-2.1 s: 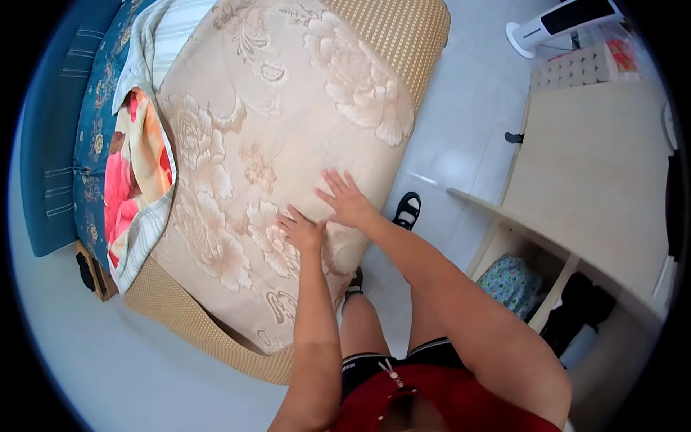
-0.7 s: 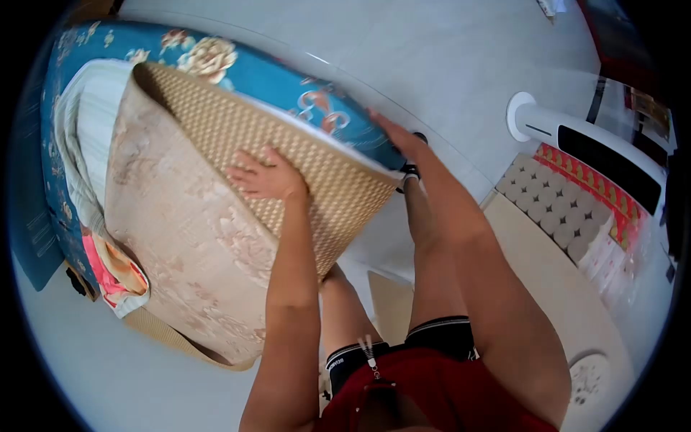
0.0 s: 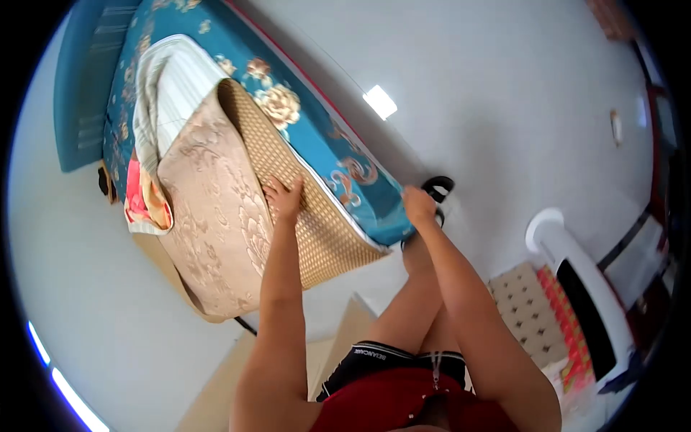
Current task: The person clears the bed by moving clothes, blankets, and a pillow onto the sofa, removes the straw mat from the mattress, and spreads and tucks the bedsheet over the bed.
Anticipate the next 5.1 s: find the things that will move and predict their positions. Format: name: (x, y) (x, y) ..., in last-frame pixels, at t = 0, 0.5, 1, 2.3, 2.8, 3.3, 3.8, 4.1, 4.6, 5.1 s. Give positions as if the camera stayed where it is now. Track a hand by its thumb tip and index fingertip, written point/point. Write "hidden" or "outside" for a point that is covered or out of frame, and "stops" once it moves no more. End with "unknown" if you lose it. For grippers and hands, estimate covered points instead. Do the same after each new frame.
teal floral bedsheet: (254, 70) (242, 65) (191, 63) stops
left hand: (300, 178)/(269, 177) (304, 182)/(268, 174) (395, 226)/(393, 251) (348, 168)/(354, 180) (305, 144)/(293, 173) (295, 130)/(283, 155) (186, 44)/(177, 57) (191, 36)/(179, 57) (185, 35)/(183, 60) (143, 38)/(143, 52)
right hand: (405, 194)/(408, 195) (391, 150)/(395, 151) (339, 117)/(345, 107) (356, 61)/(368, 63) (298, 33)/(297, 32) (198, 49)/(186, 48) (180, 35)/(168, 31) (176, 20)/(165, 31) (155, 15)/(148, 13) (139, 29)/(136, 24)

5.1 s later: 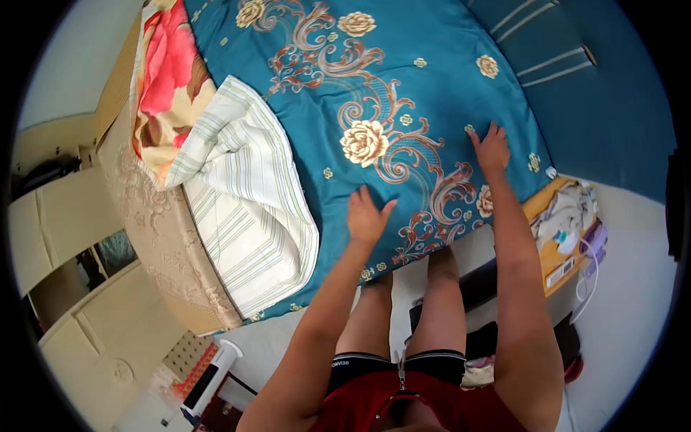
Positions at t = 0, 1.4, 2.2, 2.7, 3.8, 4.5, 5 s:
teal floral bedsheet: (362, 124) (357, 128) (367, 128) (379, 159) (366, 152) (367, 153) (373, 139)
left hand: (393, 204)/(364, 188) (413, 142)/(410, 134) (427, 139)/(423, 133) (393, 271)/(383, 261) (410, 266)/(404, 263) (404, 248)/(400, 248) (361, 157)/(350, 142)
right hand: (472, 134)/(495, 126) (459, 84)/(463, 81) (481, 86)/(484, 82) (467, 222)/(459, 198) (504, 144)/(521, 136) (536, 166)/(536, 166) (467, 99)/(480, 83)

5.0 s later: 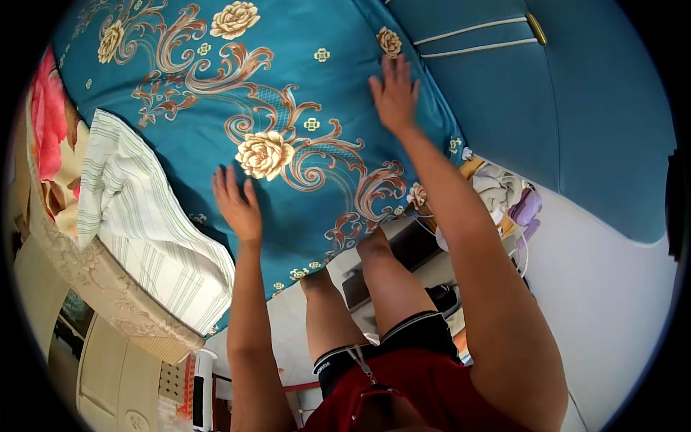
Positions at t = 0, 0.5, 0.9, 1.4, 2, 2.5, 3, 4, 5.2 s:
teal floral bedsheet: (270, 124) (255, 116) (241, 97) (220, 73) (206, 49) (213, 57) (196, 40) (183, 30) (204, 48)
left hand: (247, 180)/(230, 167) (174, 125)/(154, 132) (155, 113)/(140, 134) (146, 107)/(133, 132) (145, 108)/(133, 132) (147, 112)/(137, 136) (146, 110)/(136, 135) (151, 114)/(141, 139) (152, 115)/(141, 139)
right hand: (372, 80)/(390, 57) (386, 44)/(411, 40) outside outside outside outside outside outside outside

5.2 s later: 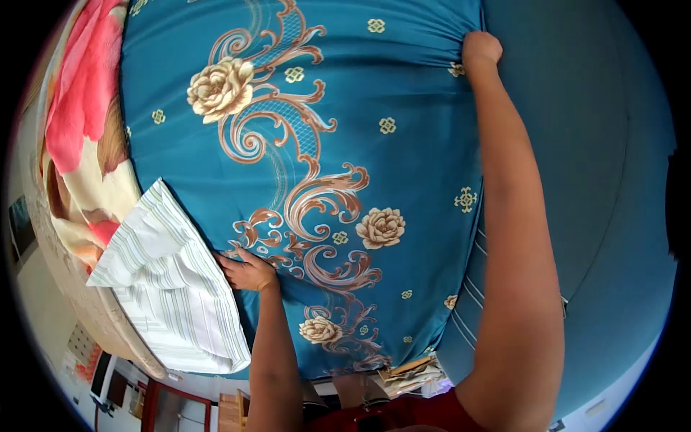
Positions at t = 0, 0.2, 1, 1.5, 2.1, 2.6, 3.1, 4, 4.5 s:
teal floral bedsheet: (313, 184) (315, 185) (325, 216) (335, 255) (341, 294) (359, 327) (359, 339) (349, 361) (349, 353)
left hand: (238, 247)/(210, 253) (238, 248)/(211, 255) (239, 248)/(210, 253) (244, 251)/(215, 256) (253, 259)/(220, 262) (265, 277)/(234, 274) (277, 305)/(270, 294) (266, 379)/(266, 379) (267, 378)/(267, 378)
right hand: (472, 41)/(473, 44) (457, 30)/(464, 14) (401, 120)/(415, 94) (451, 246)/(472, 233) (448, 282)/(460, 278) (427, 327)/(442, 320) (397, 362)/(412, 358) (360, 381)/(373, 374) (375, 368)/(380, 364)

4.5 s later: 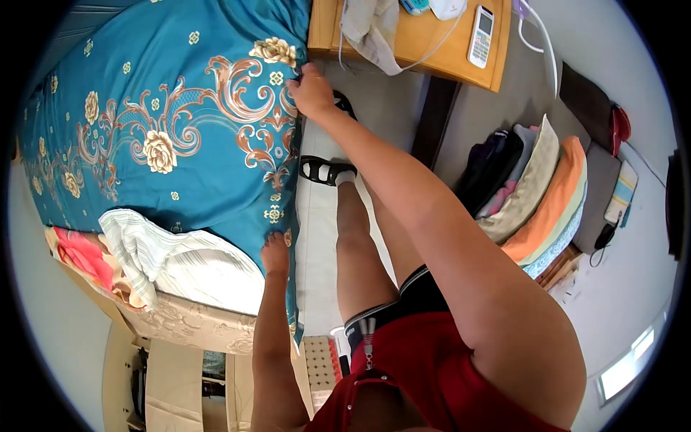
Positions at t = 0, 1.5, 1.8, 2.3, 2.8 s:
teal floral bedsheet: (167, 135) (193, 165) (241, 139) (190, 156) (177, 120)
left hand: (281, 239)/(277, 240) (265, 238)/(245, 230) (278, 261)/(257, 260) (269, 275)/(250, 278) (272, 277)/(250, 286)
right hand: (289, 81)/(303, 70) (219, 31)/(203, 14) outside (238, 124)/(209, 127) (277, 103)/(259, 75)

